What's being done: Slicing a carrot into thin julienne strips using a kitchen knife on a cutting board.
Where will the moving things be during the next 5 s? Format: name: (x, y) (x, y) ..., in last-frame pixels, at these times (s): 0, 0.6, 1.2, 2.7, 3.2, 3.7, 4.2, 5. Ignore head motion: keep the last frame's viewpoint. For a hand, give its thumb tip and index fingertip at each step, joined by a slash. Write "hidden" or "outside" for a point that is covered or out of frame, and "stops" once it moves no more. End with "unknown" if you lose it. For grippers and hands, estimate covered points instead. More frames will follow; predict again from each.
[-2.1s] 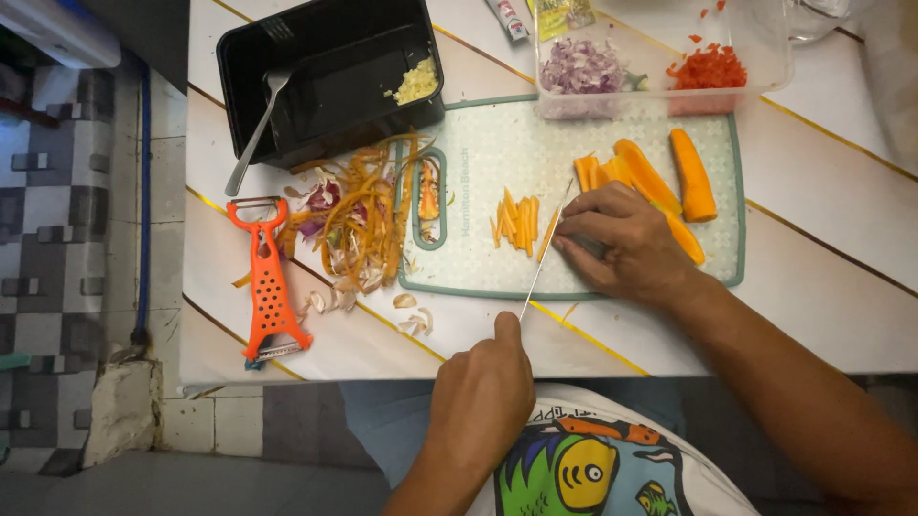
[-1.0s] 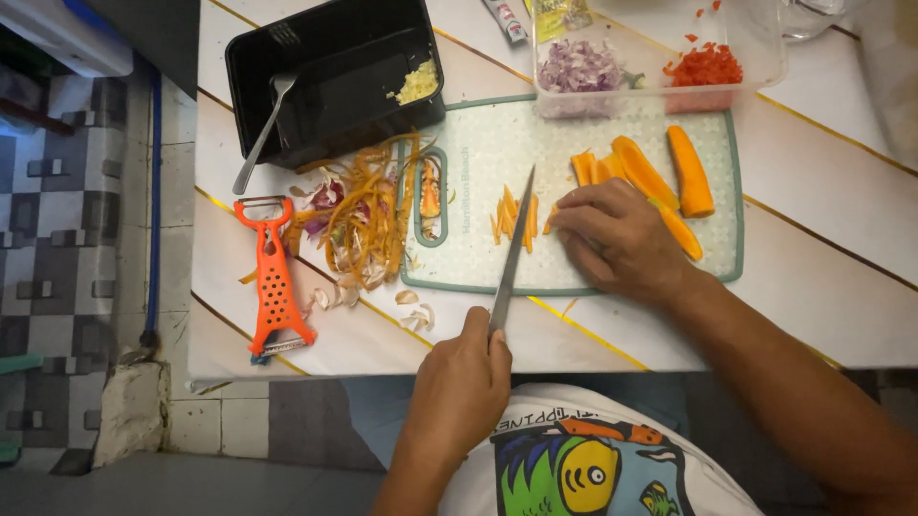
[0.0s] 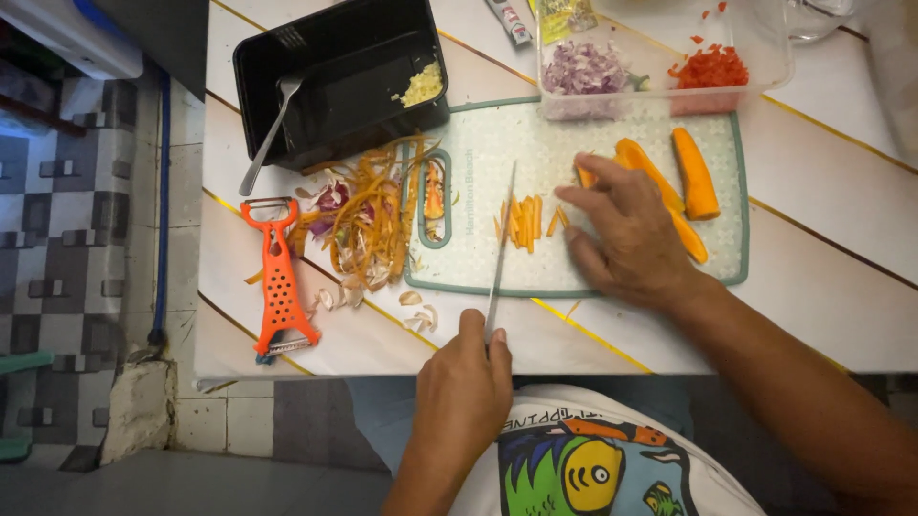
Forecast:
kitchen knife: (498, 280) (509, 280) (525, 279) (532, 275) (534, 272) (533, 276) (508, 281) (516, 280)
left hand: (501, 336)/(487, 343) (510, 341)/(499, 349) (520, 344)/(511, 354) (520, 346)/(515, 349) (507, 360)/(516, 345) (523, 352)/(516, 355) (506, 345)/(501, 355) (510, 348)/(502, 360)
right hand: (574, 228)/(561, 191) (543, 248)/(545, 217) (551, 241)/(558, 225) (560, 231)/(562, 222) (558, 221)/(543, 202) (566, 223)/(549, 193) (543, 251)/(535, 221) (544, 250)/(539, 217)

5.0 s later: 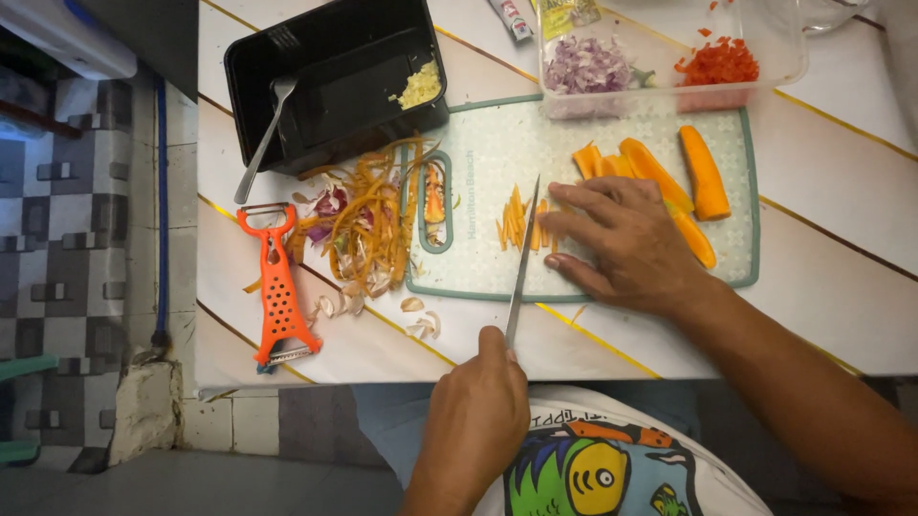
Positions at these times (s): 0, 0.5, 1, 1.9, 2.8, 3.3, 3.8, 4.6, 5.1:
kitchen knife: (519, 287) (521, 284) (517, 282) (520, 281) (523, 283) (512, 283) (498, 284) (489, 282) (497, 283)
left hand: (514, 357)/(506, 370) (513, 353)/(506, 361) (512, 350)/(507, 356) (520, 349)/(513, 356) (523, 346)/(516, 353) (512, 349)/(501, 356) (501, 343)/(488, 352) (490, 342)/(479, 348) (496, 344)/(483, 356)
right hand: (548, 256)/(543, 223) (549, 252)/(551, 228) (545, 255)/(543, 231) (543, 269)/(541, 241) (551, 236)/(523, 211) (549, 251)/(551, 196) (532, 245)/(536, 202) (525, 209)/(511, 192) (542, 200)/(521, 195)

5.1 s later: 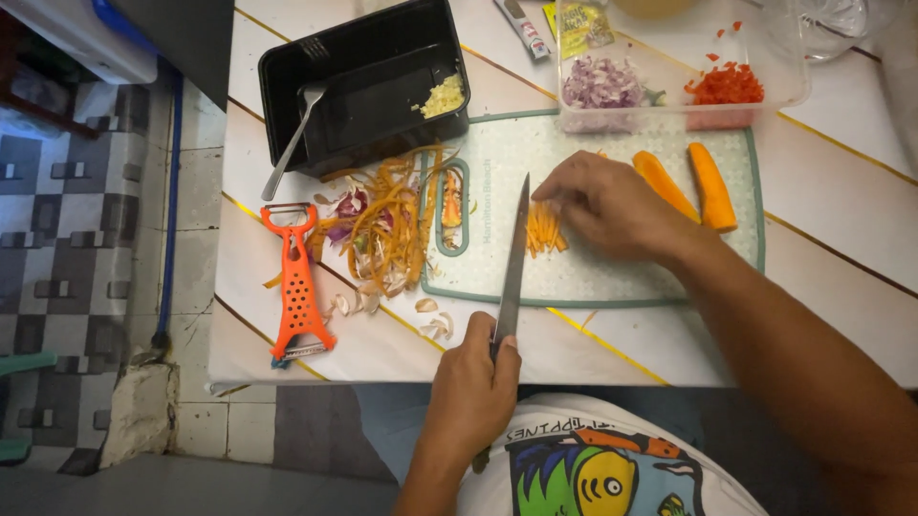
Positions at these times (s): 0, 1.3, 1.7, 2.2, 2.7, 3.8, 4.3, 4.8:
kitchen knife: (512, 282) (506, 285) (502, 281) (538, 286) (562, 285) (538, 285) (518, 280) (529, 286)
left hand: (509, 340)/(496, 352) (507, 342)/(496, 348) (503, 342)/(494, 351) (530, 360)/(518, 371) (540, 363)/(533, 371) (529, 356)/(525, 355) (528, 348)/(506, 344) (535, 347)/(515, 341)
right hand: (557, 204)/(537, 199) (534, 230)/(528, 219) (590, 219)/(589, 220) (594, 256)/(598, 234) (589, 252)/(592, 240) (569, 246)/(573, 236) (585, 229)/(556, 228) (573, 231)/(529, 242)

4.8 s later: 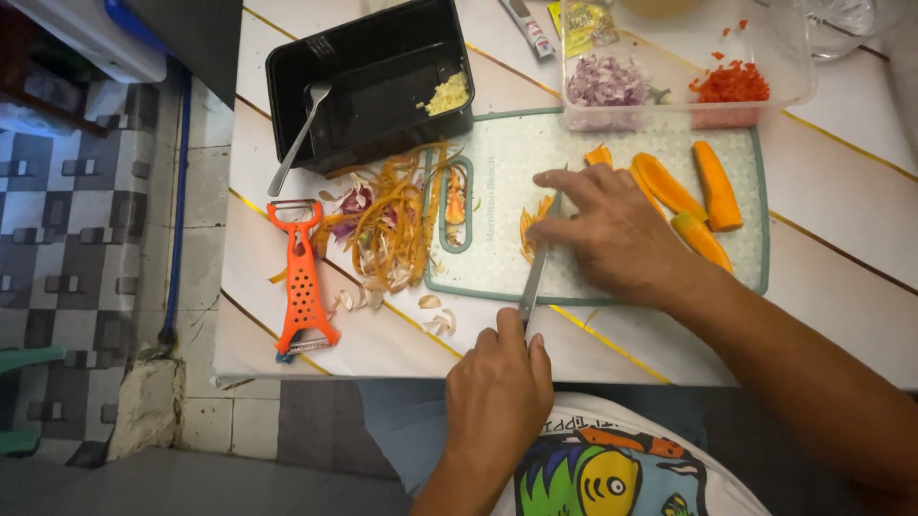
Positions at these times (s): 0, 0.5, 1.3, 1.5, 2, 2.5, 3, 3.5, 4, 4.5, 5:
kitchen knife: (534, 281) (544, 284) (505, 271) (487, 271) (495, 297) (506, 294) (526, 294) stops
short carrot chunk: (627, 179) (627, 179) (627, 179) (627, 179) (627, 179) (625, 188) (610, 187) (605, 221) (605, 243) (586, 252) (583, 247)
left hand: (539, 341)/(519, 335) (546, 351)/(525, 348) (514, 327)/(494, 326) (500, 333)/(484, 336) (507, 356)/(492, 354) (518, 359)/(502, 361) (533, 361)/(523, 369) stops
right hand: (577, 226)/(534, 237) (594, 226)/(555, 233) (555, 260)/(557, 217) (544, 250)/(547, 217) (536, 246)/(546, 227) (620, 213)/(629, 179) (600, 205)/(628, 203) (611, 230)/(615, 214) (613, 257)/(592, 217) (598, 252)/(580, 242) (585, 260)/(569, 231)

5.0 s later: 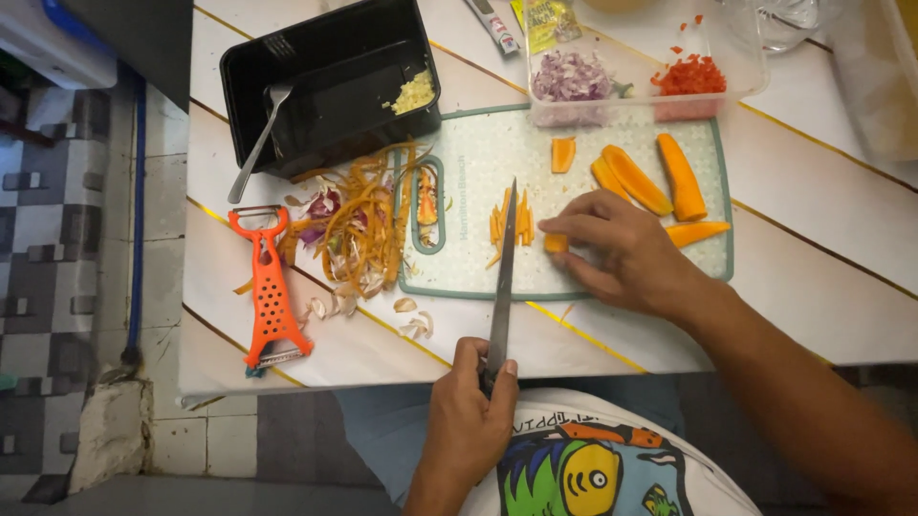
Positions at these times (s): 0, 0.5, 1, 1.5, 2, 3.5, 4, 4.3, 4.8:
kitchen knife: (502, 294) (513, 297) (447, 294) (457, 296) (454, 297) (468, 299) (513, 291) (527, 284) (519, 277)
short carrot chunk: (555, 242) (556, 235) (566, 222) (571, 218) hidden (561, 223) (564, 235) (559, 241) (559, 241)
left hand: (512, 363)/(499, 367) (519, 367)/(503, 363) (463, 363)/(450, 368) (471, 368)/(458, 373) (468, 368)/(458, 374) (480, 370)/(469, 380) (517, 363)/(504, 358) (528, 353)/(516, 348) (515, 346)/(506, 352)
right hand: (557, 255)/(540, 227) (552, 251)/(563, 235) (576, 224)/(572, 217) (501, 260)/(505, 263) (519, 211)/(514, 214) (566, 247)/(555, 214) (565, 256)/(567, 227) (561, 263)/(558, 233) (557, 263)/(560, 235)

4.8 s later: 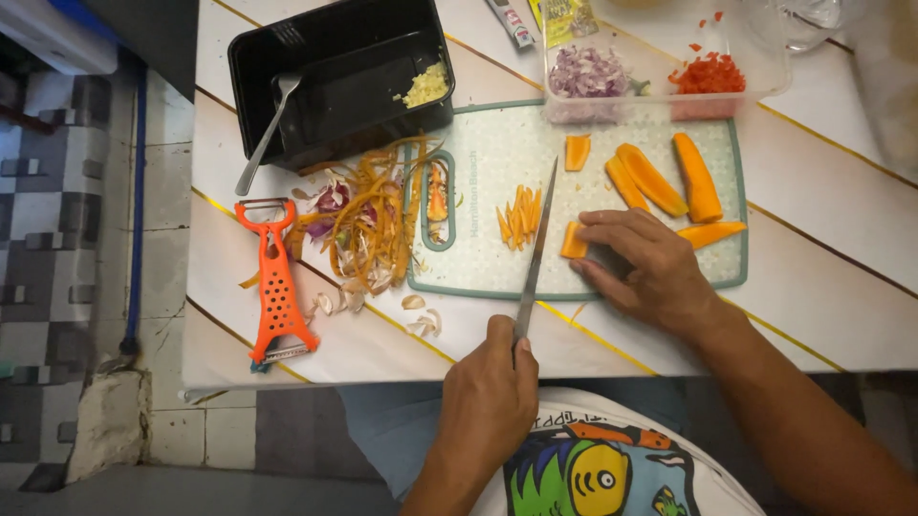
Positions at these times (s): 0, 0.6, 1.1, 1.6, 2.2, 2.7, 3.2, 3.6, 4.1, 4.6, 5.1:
kitchen knife: (532, 275) (552, 280) (559, 283) (561, 282) (560, 283) (557, 282) (554, 281) (554, 269) (546, 291) (544, 276) (555, 283)
left hand: (527, 345)/(518, 351) (537, 358)/(532, 350) (538, 376)/(533, 357) (537, 369)/(533, 349) (538, 379)/(540, 360) (531, 379)/(540, 357) (530, 378)/(537, 354) (528, 363)/(537, 344) (531, 367)/(528, 372) (530, 357)/(526, 356) (534, 377)/(538, 362)
right hand: (572, 261)/(577, 233) (572, 260)/(574, 244) (572, 261)/(575, 244) (570, 260)/(572, 241) (570, 260)/(572, 245) (569, 259)/(572, 247) (567, 259)/(570, 247) (569, 259)/(571, 251) (573, 265)/(580, 253) (570, 262)/(569, 245) (573, 260)/(574, 245)

